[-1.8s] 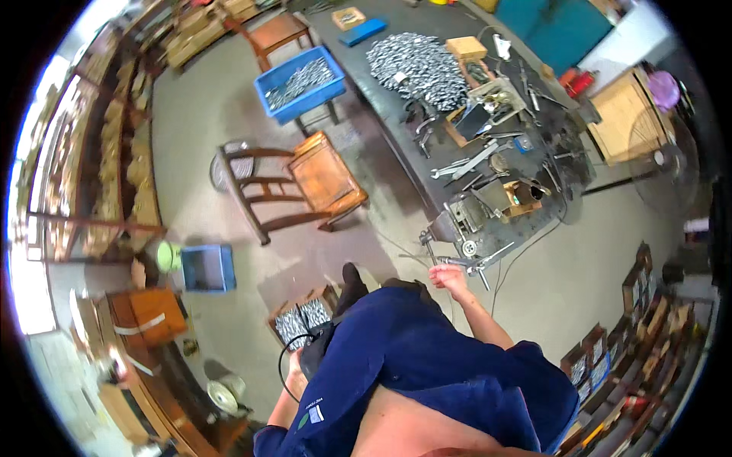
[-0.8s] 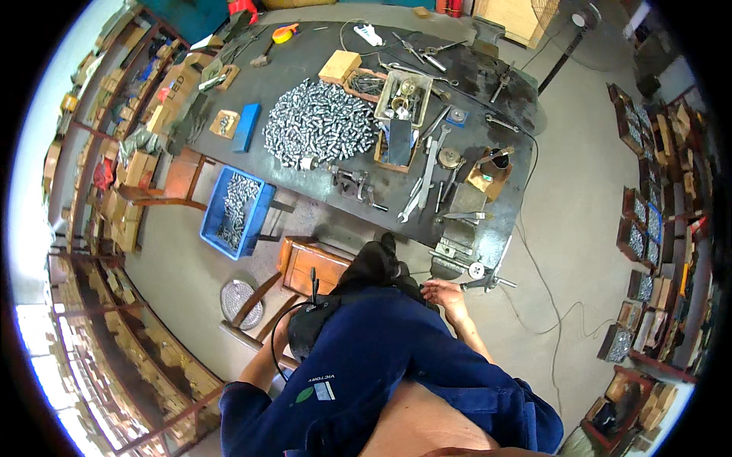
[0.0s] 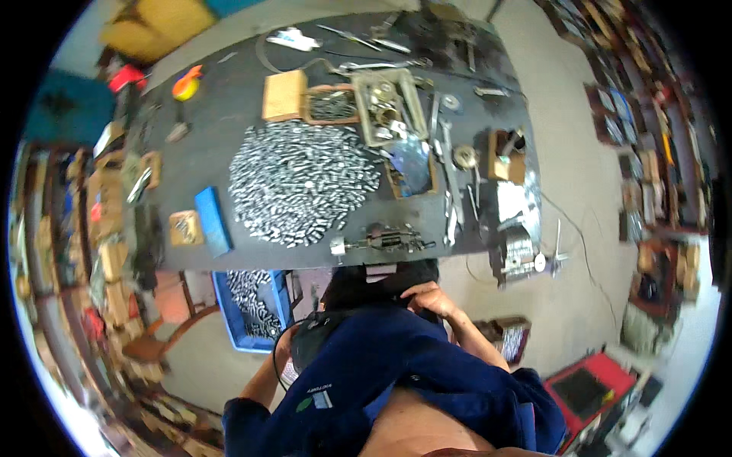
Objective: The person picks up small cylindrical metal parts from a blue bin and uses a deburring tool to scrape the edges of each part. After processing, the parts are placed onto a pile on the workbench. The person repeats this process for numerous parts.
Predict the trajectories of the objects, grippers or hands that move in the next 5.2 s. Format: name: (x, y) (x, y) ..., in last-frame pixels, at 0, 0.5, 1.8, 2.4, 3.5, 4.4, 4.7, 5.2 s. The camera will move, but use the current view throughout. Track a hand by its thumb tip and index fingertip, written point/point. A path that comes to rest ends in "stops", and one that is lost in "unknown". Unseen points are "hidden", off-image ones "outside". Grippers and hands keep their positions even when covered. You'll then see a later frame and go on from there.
long thin metal file: hidden (438, 211) (438, 211) (438, 211) (438, 211) (434, 228) (434, 244) (424, 268)
short metal-tipped deburring tool: hidden hidden hidden hidden hidden (441, 246) (440, 261) (427, 288)
left hand: (295, 324)/(306, 324) (289, 333)/(296, 334) (295, 306)/(297, 302) (300, 286)/(302, 283) (394, 286)/(398, 277) (398, 280)/(402, 271) (398, 277)/(400, 269) (428, 263)/(427, 270)
right hand: (416, 301)/(405, 297) (453, 227)/(451, 216) (470, 209)/(463, 207) (432, 211)/(442, 204) (450, 235)/(449, 228) (432, 257)/(434, 246) (431, 274)/(429, 262) (423, 304)/(419, 287)

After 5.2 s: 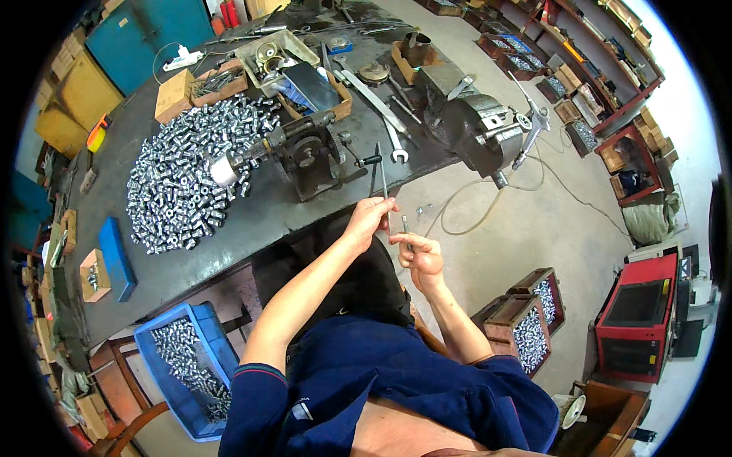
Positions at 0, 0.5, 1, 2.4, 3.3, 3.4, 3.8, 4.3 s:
long thin metal file: (384, 189) (381, 292) (331, 333) (226, 319) (219, 332) (212, 339) (241, 338) (264, 335)
short metal-tipped deburring tool: (406, 227) (369, 254) (326, 284) (259, 292) (259, 291) (253, 298) (266, 306) (274, 308)
left hand: (391, 199)/(396, 213) (395, 257)/(399, 277) (302, 270)/(315, 274) (226, 309)/(231, 300) (237, 394)/(235, 394) (249, 396)/(245, 396) (249, 389)/(242, 392) (230, 388)/(228, 390)
right hand: (413, 253)/(394, 236) (386, 263)/(382, 240) (332, 316)/(351, 296) (284, 298)/(283, 292) (283, 297)/(280, 296) (276, 306)/(275, 301) (291, 313)/(290, 307) (299, 318)/(300, 310)

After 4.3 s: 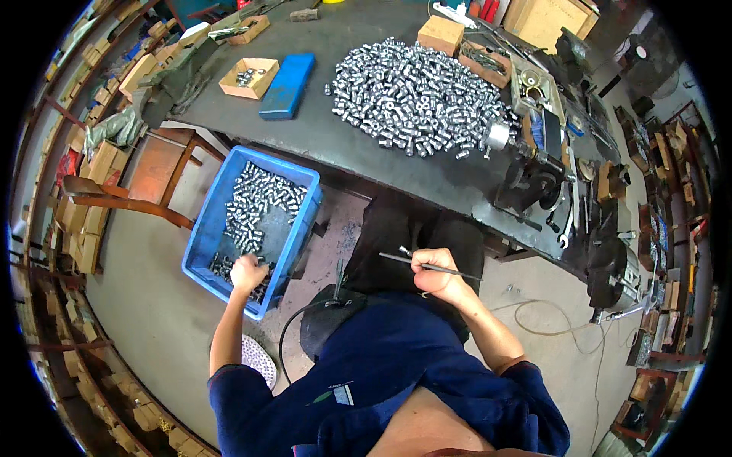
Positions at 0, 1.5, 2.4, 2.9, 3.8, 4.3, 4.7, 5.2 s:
long thin metal file: (430, 266) (415, 239) (416, 228) (418, 243) (450, 230) (446, 247) (438, 255) (483, 273)
short metal-tipped deburring tool: (406, 251) (388, 217) (401, 214) (407, 231) (446, 215) (439, 233) (432, 240) (428, 240)
small cylindrical metal part: hidden (372, 209) (355, 211) (349, 213) (377, 180) hidden hidden hidden
left hand: (264, 265)/(259, 264) (361, 207)/(365, 197) (358, 212)/(360, 204) (348, 220)/(350, 208) (374, 183)/(378, 173) (453, 100)/(462, 91) (582, 299)/(587, 295) (393, 184)/(412, 170)
right hand: (418, 276)/(424, 272) (398, 245)/(406, 238) (414, 246)/(415, 239) (415, 263)/(432, 255) (446, 242)/(459, 248) (440, 259)/(448, 263) (433, 266)/(450, 270) (434, 268)/(446, 269)

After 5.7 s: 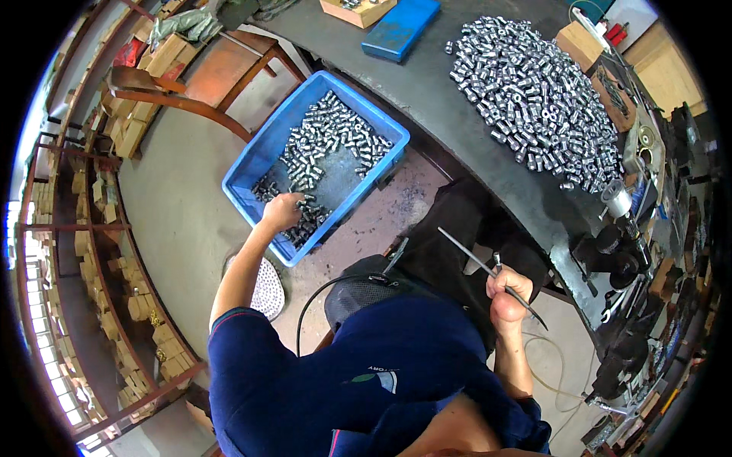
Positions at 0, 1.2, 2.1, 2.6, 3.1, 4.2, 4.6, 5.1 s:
long thin metal file: (494, 275) (474, 259) (471, 261) (487, 261) (504, 269) (494, 276) (498, 273) (486, 266)
short metal-tipped deburring tool: (498, 260) (455, 229) (454, 231) (471, 234) (499, 250) (487, 253) (496, 256) (481, 246)
small cylindrical metal part: hidden (423, 209) (442, 221) (452, 205) (434, 190) (520, 136) hidden hidden
left hand: (294, 208)/(301, 199) (420, 219)/(429, 207) (444, 230)/(450, 218) (453, 211)/(459, 205) (430, 199)/(439, 185) (518, 146)/(518, 138) (468, 107)/(473, 98) (292, 204)/(292, 196)
right hand: (494, 294)/(502, 296) (454, 268)/(471, 264) (450, 270)/(464, 263) (472, 268)/(484, 266) (490, 291)/(504, 287) (485, 285)/(498, 288) (491, 284)/(502, 290) (474, 277)/(490, 282)

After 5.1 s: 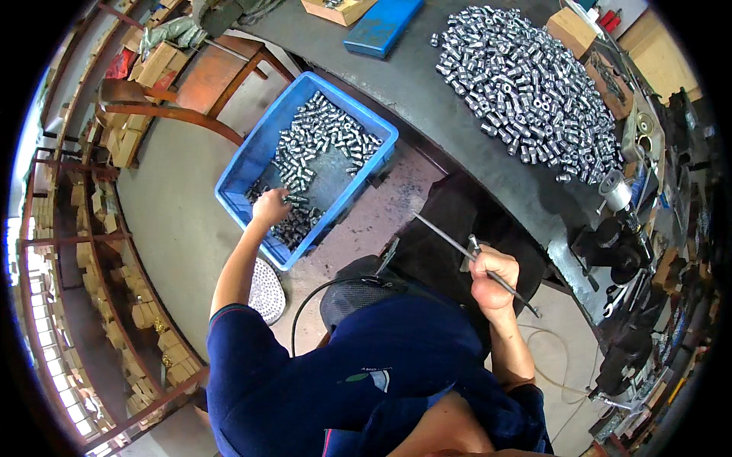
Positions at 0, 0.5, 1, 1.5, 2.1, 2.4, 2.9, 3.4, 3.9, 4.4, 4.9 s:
long thin metal file: (480, 264) (470, 250) (474, 263) (483, 268) (477, 253) (482, 263) (469, 266) (476, 252) (475, 264) (491, 260) (510, 276)
short metal-tipped deburring tool: (475, 243) (461, 230) (465, 241) (473, 244) (460, 223) (460, 228) (453, 229) (459, 228) (463, 228) (481, 238) (501, 250)
small cylindrical metal part: hidden hidden hidden hidden (425, 204) (437, 211) (443, 219) (450, 216) (456, 217) (454, 220) (433, 196)
left hand: (285, 206)/(285, 198) (291, 220)/(289, 216) (288, 229)/(291, 218) (283, 235)/(287, 225) (416, 191)/(429, 200) (433, 189)/(445, 218) (450, 214)/(451, 217) (453, 221)/(458, 218) (460, 218)/(460, 218) (464, 234)/(466, 224) (430, 201)/(438, 190)
right hand: (468, 275)/(485, 280) (463, 262)/(471, 264) (465, 274)/(473, 275) (472, 281)/(485, 279) (461, 262)/(475, 257) (459, 269)/(475, 262) (449, 271)/(462, 261) (457, 260)/(470, 259) (457, 261)/(470, 257) (468, 264)/(479, 266) (497, 291)/(513, 289)

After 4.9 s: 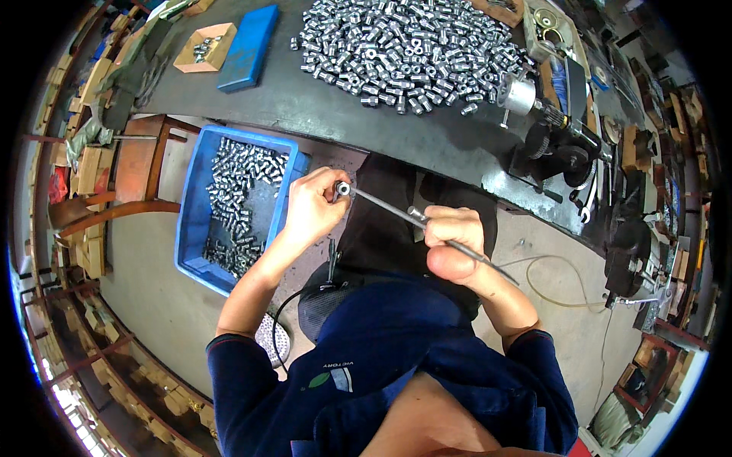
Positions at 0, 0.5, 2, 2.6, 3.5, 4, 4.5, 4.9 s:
long thin metal file: (437, 235) (436, 237) (458, 216) (437, 222) (435, 221) (431, 220) (437, 226) (436, 231)
left hand: (342, 195)/(344, 182) (343, 197)/(345, 184) (432, 198)/(420, 195) (399, 185)/(401, 182) (282, 205)/(289, 194) (255, 263)/(255, 256) (253, 264)/(253, 261) (249, 267)/(252, 262)
right hand: (430, 256)/(448, 246) (427, 258)/(446, 250) (438, 228)/(446, 231) (439, 238)/(450, 235) (440, 235)/(447, 233) (436, 233)/(443, 232) (438, 240)/(446, 236) (432, 243)/(443, 238)

